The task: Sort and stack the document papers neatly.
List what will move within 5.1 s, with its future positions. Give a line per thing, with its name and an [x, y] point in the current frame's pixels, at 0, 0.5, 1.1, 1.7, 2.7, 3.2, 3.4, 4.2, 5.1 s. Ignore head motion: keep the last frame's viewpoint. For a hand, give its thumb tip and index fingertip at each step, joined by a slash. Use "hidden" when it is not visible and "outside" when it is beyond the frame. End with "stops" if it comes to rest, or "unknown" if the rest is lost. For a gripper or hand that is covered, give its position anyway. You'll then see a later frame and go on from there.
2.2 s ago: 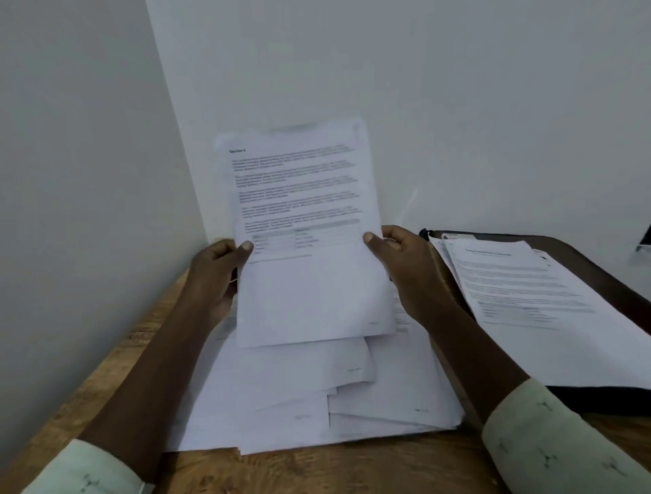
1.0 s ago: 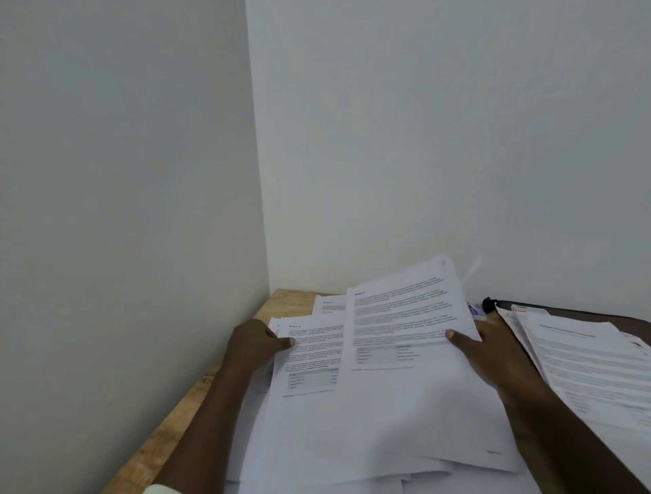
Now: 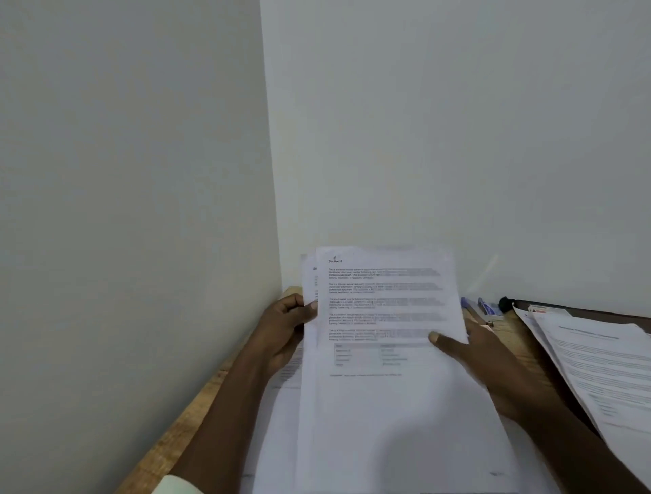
bunch of printed sheets: [399, 367] [428, 379] [410, 349] [410, 377] [441, 394] outside stops
stack of papers with title page: [608, 385] [608, 385] [608, 385] [608, 385] [608, 385] [608, 385] outside [563, 401] [625, 253]
printed sheet: [280, 407] [308, 390] [312, 329] [315, 378] hidden hidden hidden hidden hidden
printed sheet: hidden hidden [279, 417] [279, 417] [300, 367] [432, 236] [495, 342] [486, 418] hidden
left hand: [316, 305]/[321, 307] [296, 340]/[282, 324] [298, 293]/[307, 288] [305, 298]/[313, 303] [273, 279]/[273, 286] [325, 159]/[320, 161] [388, 263]/[381, 266] [422, 329]/[438, 332] [605, 207]/[583, 192]
right hand: [427, 333]/[427, 321] [456, 346]/[456, 336] [444, 327]/[439, 309] [446, 344]/[441, 331] [463, 359]/[479, 334] [561, 315]/[574, 313] [563, 358]/[582, 350] [478, 357]/[465, 337] outside

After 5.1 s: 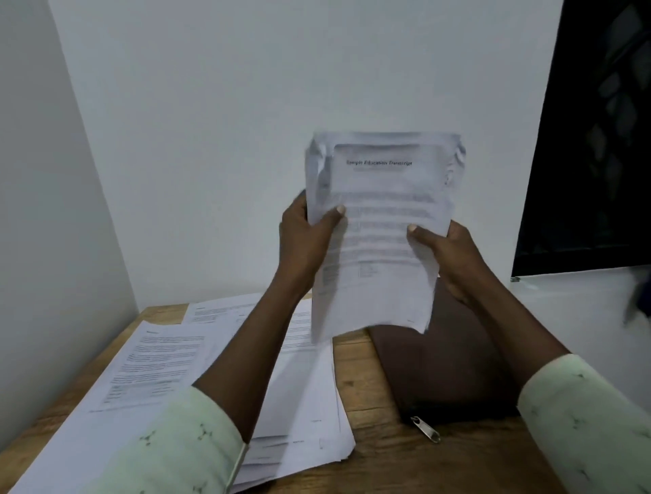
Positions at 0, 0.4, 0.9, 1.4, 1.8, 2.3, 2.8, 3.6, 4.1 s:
bunch of printed sheets: [300, 377] [300, 377] [300, 377] [256, 361] [257, 353] [285, 335] [260, 356] [269, 372] [263, 375]
stack of papers with title page: [378, 234] [385, 255] [424, 340] [432, 339] stops
printed sheet: hidden hidden hidden hidden hidden [197, 370] [187, 383] [176, 384] [173, 303]
left hand: [343, 205]/[336, 195] [341, 237]/[342, 227] [222, 329]/[204, 332] [220, 341]/[212, 341] [196, 328]/[191, 332] [176, 327]/[174, 331] [194, 327]/[191, 321] [143, 318]/[146, 320] [109, 218]/[113, 218]
right hand: [410, 226]/[409, 213] [426, 220]/[426, 223] [448, 331]/[441, 292] [301, 308]/[323, 290] [305, 313]/[308, 299] [323, 293]/[327, 289] [304, 306]/[306, 292] [296, 333]/[318, 309] [290, 298]/[313, 275]

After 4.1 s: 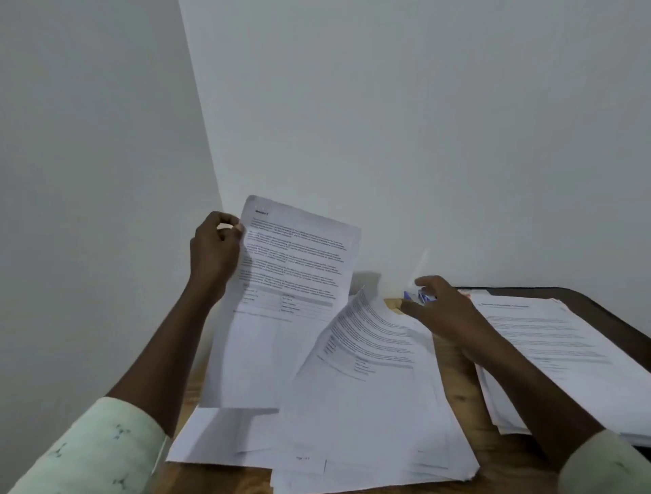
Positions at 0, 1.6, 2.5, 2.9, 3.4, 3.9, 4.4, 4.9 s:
bunch of printed sheets: [366, 377] [390, 300] [410, 305] [429, 280] [380, 307] [402, 321] [438, 339] [408, 359]
printed sheet: [285, 300] [276, 352] [310, 325] [263, 273] [371, 307] hidden hidden hidden
left hand: [237, 224]/[239, 225] [260, 316]/[261, 313] [294, 277]/[303, 269] [212, 256]/[219, 253] [316, 250]/[311, 257] [332, 265]/[323, 259] [324, 339]/[304, 322] [325, 326]/[332, 326]
right hand: [394, 302]/[414, 280] [420, 307]/[413, 300] [452, 274]/[453, 288] [481, 265]/[477, 255] [430, 284]/[418, 278] [437, 288]/[433, 274] [465, 313]/[460, 306] [439, 331]/[434, 319]

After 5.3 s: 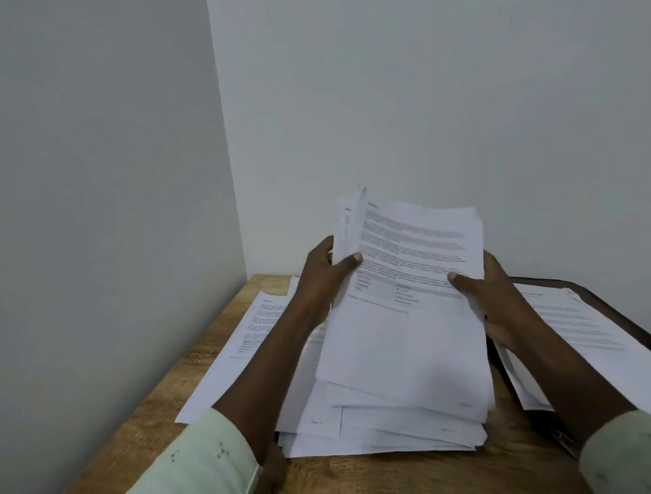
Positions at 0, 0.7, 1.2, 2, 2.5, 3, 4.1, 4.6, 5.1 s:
bunch of printed sheets: [409, 300] [380, 256] [394, 255] [401, 281] [396, 286] [434, 222] [380, 256] [405, 219] [454, 215]
printed sheet: [239, 356] [239, 356] [239, 356] [278, 338] [306, 318] [343, 316] [298, 252] hidden hidden
left hand: [359, 252]/[357, 242] [349, 242]/[343, 227] [343, 229]/[346, 227] [264, 304]/[263, 311] [295, 275]/[298, 277] [297, 266]/[300, 264] [303, 239]/[312, 229] [360, 203]/[357, 184] [404, 214]/[406, 201]
right hand: [444, 264]/[449, 242] [414, 235]/[415, 228] [436, 242]/[430, 240] [433, 278]/[431, 270] [427, 280]/[428, 264] [465, 228]/[469, 215] [415, 247]/[416, 228] [441, 218]/[445, 202] [481, 205]/[485, 197]

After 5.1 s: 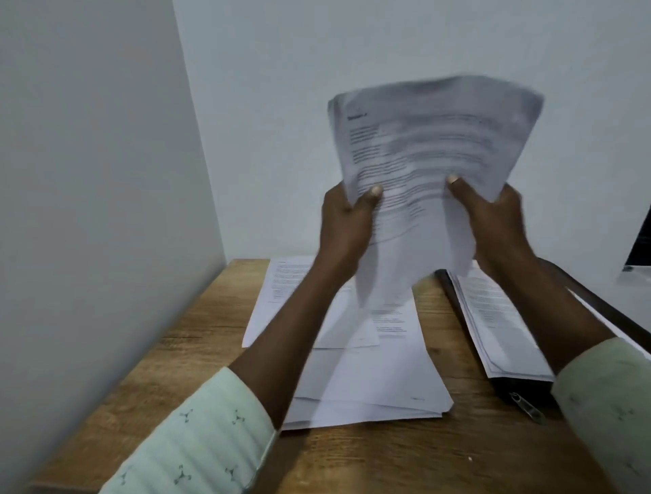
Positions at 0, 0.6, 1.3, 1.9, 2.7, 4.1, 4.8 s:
bunch of printed sheets: [422, 188] [377, 247] [385, 274] [397, 315] hidden hidden hidden
stack of papers with title page: [509, 326] [509, 326] [586, 315] [490, 307] [475, 309] [479, 218] [485, 289]
printed sheet: [290, 300] [290, 300] [290, 300] [290, 300] [290, 300] [290, 300] [329, 297]
left hand: [373, 189]/[375, 175] [346, 242]/[341, 235] [348, 279]/[353, 266] [399, 297]/[405, 279] [410, 300]/[410, 286] [424, 242]/[418, 224] [315, 252]/[308, 253]
right hand: [448, 178]/[454, 170] [480, 233]/[493, 231] [489, 281]/[491, 286] [410, 280]/[401, 274] [441, 274]/[437, 264] [498, 209]/[497, 212] [495, 254]/[508, 236]

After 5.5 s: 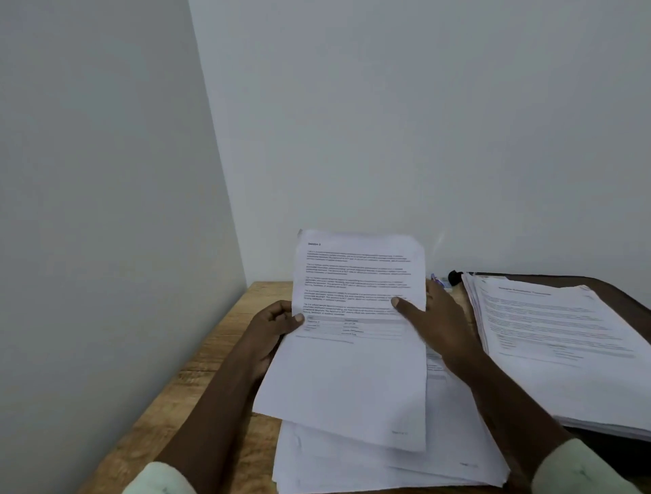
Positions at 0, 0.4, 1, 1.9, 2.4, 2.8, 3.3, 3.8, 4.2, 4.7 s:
printed sheet: [354, 334] [361, 338] [460, 340] [416, 357] [401, 356] [383, 368] [386, 369] [371, 392] [386, 375] [377, 374]
loose pile of printed papers: [407, 456] [407, 456] [339, 397] [306, 379] [286, 378] [275, 387] [281, 384] [277, 384] [283, 381] [285, 386]
left hand: [305, 320]/[305, 314] [312, 325]/[311, 320] [312, 315]/[300, 306] [288, 324]/[289, 308] [286, 310]/[292, 308] [298, 310]/[295, 302] [274, 303]/[286, 303] [268, 298]/[282, 303] [269, 308]/[272, 292] [283, 284]/[283, 279]
right hand: [391, 298]/[402, 282] [404, 296]/[406, 280] [483, 293]/[492, 295] [438, 311]/[437, 302] [431, 301]/[430, 296] [410, 322]/[405, 302] [410, 319]/[414, 298] [404, 322]/[404, 309] [424, 311]/[430, 287] [417, 312]/[418, 298]

